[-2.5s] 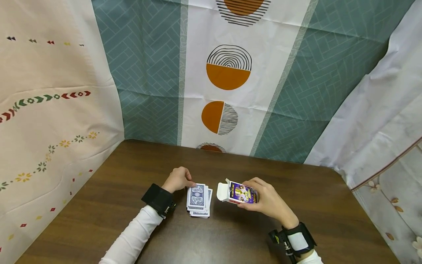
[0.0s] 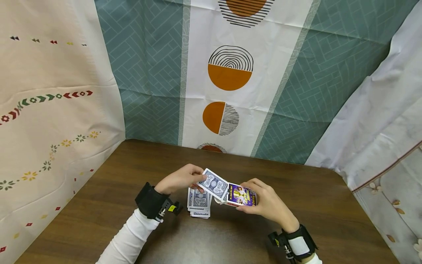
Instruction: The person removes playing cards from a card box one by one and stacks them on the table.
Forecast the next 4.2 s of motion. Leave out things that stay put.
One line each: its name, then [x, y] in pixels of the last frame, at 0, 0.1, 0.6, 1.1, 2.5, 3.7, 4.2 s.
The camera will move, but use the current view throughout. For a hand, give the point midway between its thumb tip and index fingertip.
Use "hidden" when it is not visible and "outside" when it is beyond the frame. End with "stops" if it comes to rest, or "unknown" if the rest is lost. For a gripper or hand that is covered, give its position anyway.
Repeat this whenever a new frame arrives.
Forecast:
blue-backed playing card: [213, 184] [213, 183] [199, 182] [198, 195] [196, 201] stops
blue-backed playing card: hidden hidden hidden [224, 193] [221, 196] [210, 178] [202, 184]
left hand: [204, 181] [204, 179] [196, 170] [198, 183] [215, 194] [198, 175] [192, 177]

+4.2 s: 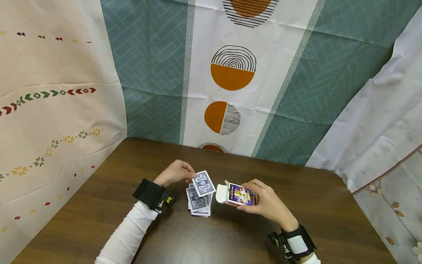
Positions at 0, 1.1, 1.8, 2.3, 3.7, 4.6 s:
blue-backed playing card: [203, 183] [197, 198] [197, 198] [197, 198] [197, 198] hidden
blue-backed playing card: hidden hidden hidden [223, 196] [198, 186] [195, 196]
left hand: [193, 176] [200, 182] [221, 198] [222, 200] [195, 177] [189, 188]

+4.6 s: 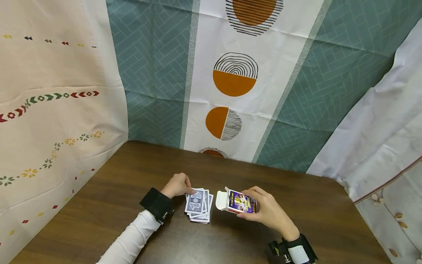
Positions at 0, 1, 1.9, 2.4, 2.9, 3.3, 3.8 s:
blue-backed playing card: hidden hidden [222, 199] [211, 191] [199, 197] [197, 201] [195, 203]
left hand: [190, 192] [222, 205] [216, 200] [200, 190] [197, 189] [195, 189] [192, 188]

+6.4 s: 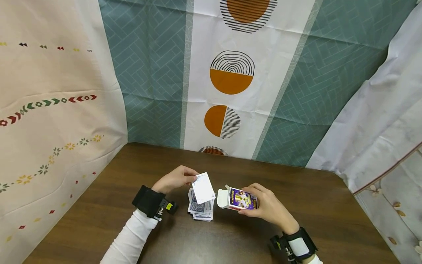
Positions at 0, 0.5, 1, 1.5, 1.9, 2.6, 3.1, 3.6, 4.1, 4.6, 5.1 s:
blue-backed playing card: [203, 188] [199, 200] [199, 200] [196, 202] [196, 202] [196, 202] [196, 202] [196, 202] [196, 202] hidden hidden
blue-backed playing card: hidden hidden hidden hidden hidden hidden [221, 194] [214, 187] [202, 188] [196, 198] [198, 202]
left hand: [196, 179] [194, 186] [193, 187] [212, 191] [222, 203] [221, 204] [215, 195] [202, 184] [190, 182] [189, 188] [193, 187]

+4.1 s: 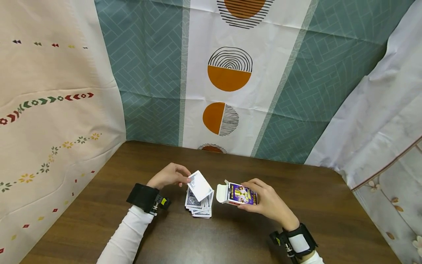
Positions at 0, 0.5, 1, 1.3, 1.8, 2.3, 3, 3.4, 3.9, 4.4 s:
blue-backed playing card: [200, 186] [194, 196] [196, 200] [196, 200] [196, 200] [196, 200] [196, 200] hidden hidden hidden
blue-backed playing card: hidden hidden hidden hidden hidden [221, 193] [201, 183] [194, 193] [196, 195] hidden
left hand: [188, 179] [187, 186] [192, 184] [216, 195] [219, 201] [217, 196] [192, 179] [191, 183] [189, 185] [215, 191]

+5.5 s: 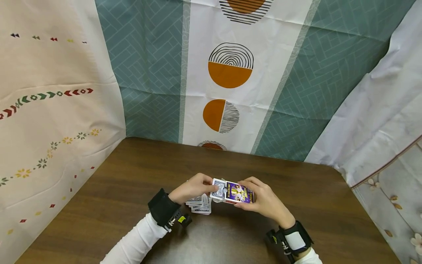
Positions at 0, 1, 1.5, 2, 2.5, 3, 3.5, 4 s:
blue-backed playing card: [220, 189] [199, 190] [197, 193] [197, 197] stops
blue-backed playing card: hidden hidden hidden hidden hidden [222, 191] [220, 188] [209, 180]
left hand: [216, 190] [194, 177] [191, 182] [211, 186] [219, 198] [220, 197] [214, 191] [198, 178]

